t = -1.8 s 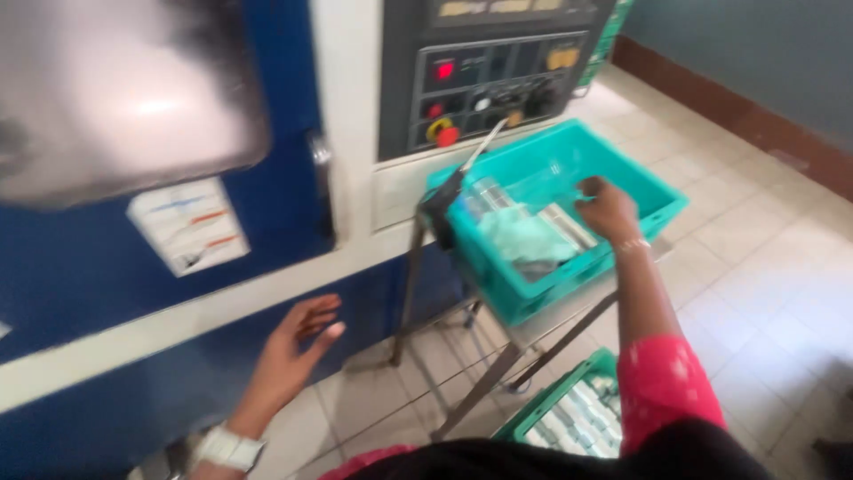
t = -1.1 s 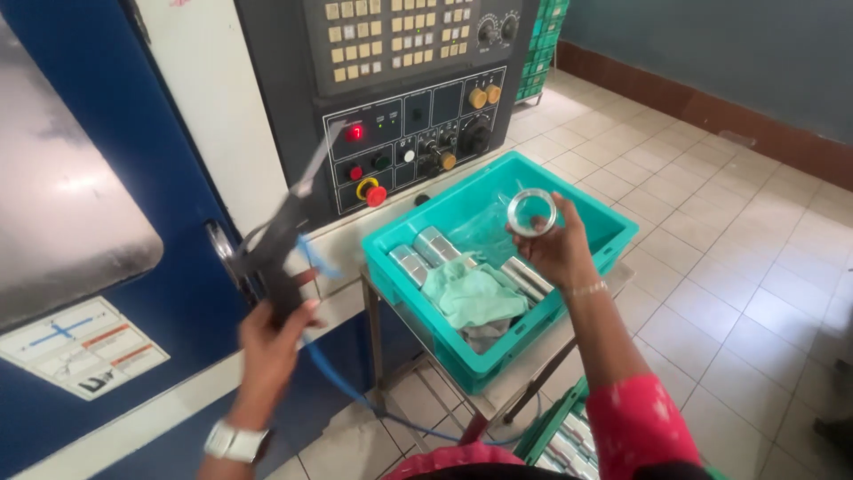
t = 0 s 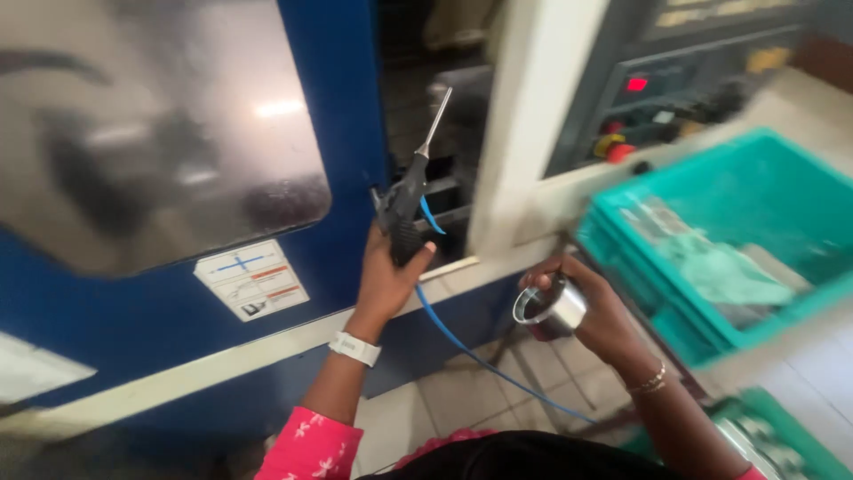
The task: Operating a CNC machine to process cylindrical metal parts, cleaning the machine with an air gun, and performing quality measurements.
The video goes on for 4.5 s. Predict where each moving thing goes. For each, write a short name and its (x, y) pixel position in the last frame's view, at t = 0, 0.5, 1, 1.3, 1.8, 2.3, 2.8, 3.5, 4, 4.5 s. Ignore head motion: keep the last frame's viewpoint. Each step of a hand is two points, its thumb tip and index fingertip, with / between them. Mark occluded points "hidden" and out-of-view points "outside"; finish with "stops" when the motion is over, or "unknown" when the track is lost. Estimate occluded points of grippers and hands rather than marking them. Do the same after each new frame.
black air gun with blue hose: (404, 207) (251, 258) (317, 202) (322, 189) (275, 197) (314, 165) (384, 183) (389, 175) (354, 149) (301, 127)
blue sliding machine door: (213, 187) outside outside stops
metal ring blank: (549, 307) (392, 263) (357, 228) (340, 209) (314, 183) (350, 200) (387, 218) hidden hidden (320, 172)
shiny machined metal ring: hidden hidden (212, 144) (212, 144) (212, 144) (212, 144) (248, 164) (289, 188) (275, 216) (269, 236)
left hand: (431, 247)/(413, 228) (313, 300)/(281, 272) (360, 247)/(352, 251) (356, 228)/(344, 230) (316, 224)/(300, 219) (326, 214)/(321, 203) (239, 166)/(226, 168) (291, 179)/(291, 175) (277, 193)/(278, 194) (275, 225)/(279, 221)
right hand: (533, 289)/(533, 284) (372, 245)/(380, 240) (332, 238)/(322, 221) (343, 214)/(335, 209) (297, 161)/(289, 171) (312, 186)/(306, 200) (390, 212)/(396, 227) (394, 202)/(402, 212) (360, 176)/(367, 191) (296, 149)/(309, 166)

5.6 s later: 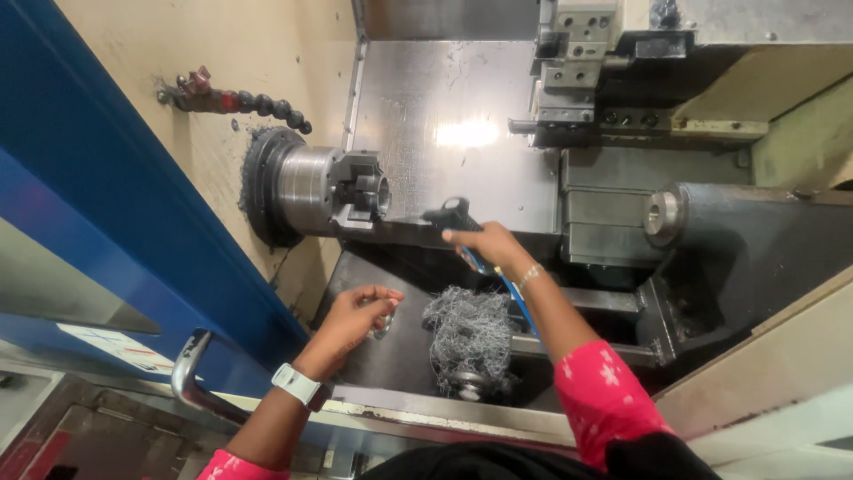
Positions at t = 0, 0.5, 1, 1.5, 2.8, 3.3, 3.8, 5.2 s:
black air gun with blue hose: (453, 220) (456, 223) (388, 261) (288, 348) (180, 319) (175, 321) (187, 322) (450, 353)
blue sliding machine door: (100, 247) (100, 247) (100, 247) (100, 247) (100, 247) (100, 247) (100, 247) (289, 282)
metal ring blank: (477, 261) (468, 270) (449, 272) (414, 203) (375, 186) (373, 186) (374, 185) hidden
shiny machined metal ring: (380, 321) (367, 324) (350, 327) (326, 332) (250, 311) (247, 314) (249, 317) (491, 464)
left hand: (393, 303)/(401, 302) (427, 263)/(429, 268) (408, 269)/(400, 287) (320, 374)/(336, 354) (216, 354)/(225, 306) (211, 359)/(223, 308) (217, 360)/(235, 314) (472, 401)/(487, 391)
right hand: (447, 235)/(460, 250) (443, 244)/(454, 259) (444, 232)/(439, 240) (409, 197)/(419, 189) (383, 192)/(389, 183) (380, 194)/(389, 182) (382, 192)/(390, 180) outside

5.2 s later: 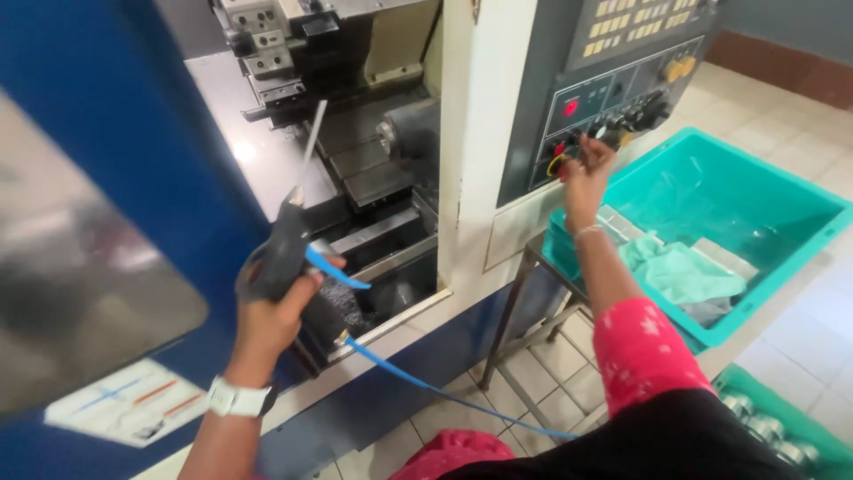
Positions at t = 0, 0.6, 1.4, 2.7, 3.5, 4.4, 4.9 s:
black air gun with blue hose: (283, 253) (500, 324) (543, 425) (521, 416) (517, 402) (496, 395) (492, 398)
blue sliding machine door: (113, 253) (285, 228) stops
shiny machined metal ring: (324, 256) (494, 351) (347, 407) (337, 451) (356, 464) (353, 417) (349, 409)
left hand: (316, 275)/(321, 263) (527, 352)/(493, 321) (346, 406)/(324, 374) (341, 435)/(318, 413) (357, 447)/(346, 424) (338, 421)/(349, 387) (339, 424)/(345, 374)
right hand: (583, 158)/(599, 140) (504, 355)/(502, 307) (556, 460)/(540, 415) (535, 451)/(518, 435) (530, 435)/(517, 420) (504, 423)/(511, 409) (500, 427)/(513, 411)

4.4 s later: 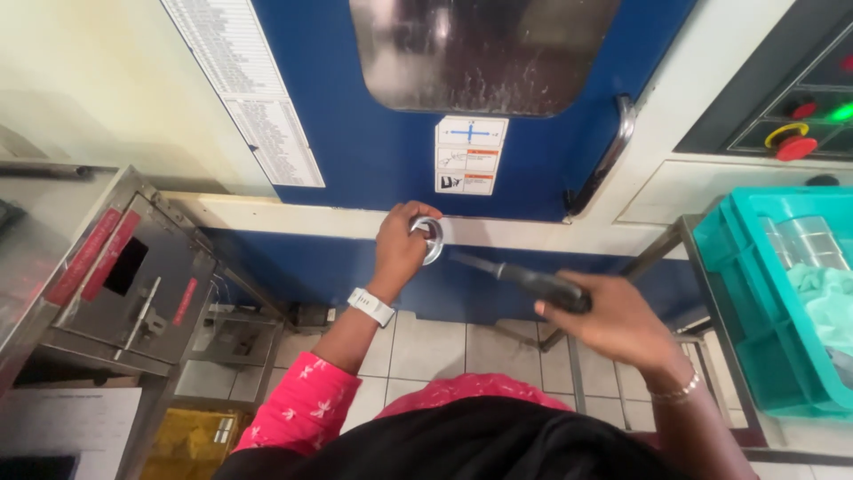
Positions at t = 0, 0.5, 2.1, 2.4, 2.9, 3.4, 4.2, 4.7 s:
shiny machined metal ring: (425, 240) (426, 234) (170, 379) outside outside outside outside outside
left hand: (414, 235)/(435, 217) (413, 239)/(437, 207) (165, 398)/(146, 341) outside outside outside outside outside
right hand: (535, 307)/(549, 309) (529, 300)/(549, 304) (501, 221)/(516, 177) outside outside outside outside outside

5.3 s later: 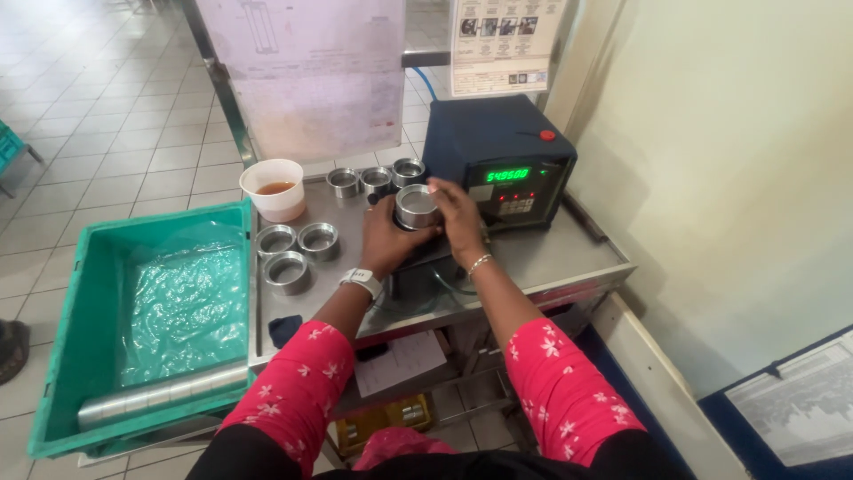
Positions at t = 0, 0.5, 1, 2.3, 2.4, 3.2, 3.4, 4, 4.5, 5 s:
shiny machined metal ring: (417, 205) (420, 205) (307, 196) (37, 422) (38, 414) (100, 324) (110, 318) (176, 239) (204, 255) (198, 272)
small dark blue cloth: (284, 329) (284, 329) (284, 329) (288, 197) (289, 188) (277, 197) (282, 197) (293, 201) (267, 254) (223, 268)
left hand: (437, 233)/(404, 200) (441, 223)/(407, 178) (300, 170)/(308, 159) (26, 410)/(23, 402) (21, 402)/(23, 393) (91, 316)/(105, 300) (102, 313)/(116, 293) (208, 261)/(177, 214) (227, 280)/(208, 226) (191, 250)/(205, 266)
right hand: (435, 188)/(431, 184) (445, 239)/(450, 264) (299, 342)/(299, 332) (290, 193)/(292, 189) (287, 186)/(291, 183) (272, 214)/(273, 197) (275, 213)/(276, 202) (295, 190)/(294, 181) (254, 237)/(257, 210) (210, 256)/(206, 227)

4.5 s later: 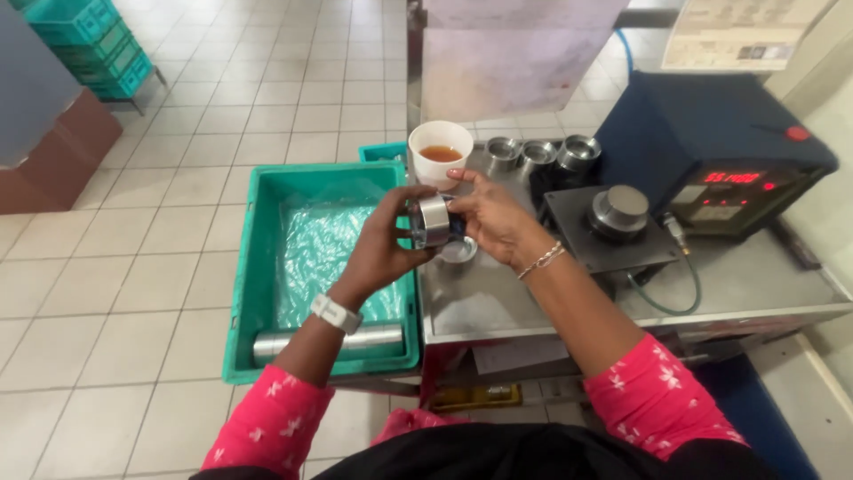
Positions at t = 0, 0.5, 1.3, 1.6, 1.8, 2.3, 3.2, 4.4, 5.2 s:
shiny machined metal ring: (429, 221) (399, 233) (396, 275) (395, 290) (394, 299) (394, 299) (394, 299) (394, 299) hidden
shiny machined metal ring: (457, 251) (457, 251) (457, 251) (462, 237) (486, 267) (441, 255) hidden (377, 304) hidden
shiny machined metal ring: (447, 213) (447, 213) (447, 213) (447, 213) (447, 213) (447, 213) (451, 212) (354, 283) (367, 305)
small dark blue cloth: (456, 221) (424, 233) (522, 265) (521, 270) (507, 275) (461, 257) (497, 277) (466, 278) (547, 264)
left hand: (444, 250)/(430, 190) (401, 211)/(389, 223) (437, 244)/(408, 224) (485, 249)/(452, 216) (497, 301)/(492, 240) (465, 272)/(438, 229) (462, 231)/(440, 183) (363, 272)/(340, 259) (516, 248)/(500, 209)
right hand: (453, 203)/(451, 173) (420, 220)/(412, 187) (542, 256)/(533, 227) (538, 269)/(542, 239) (515, 261)/(520, 232) (467, 254)/(462, 221) (518, 276)/(513, 244) (484, 272)/(477, 236) (554, 269)/(564, 243)

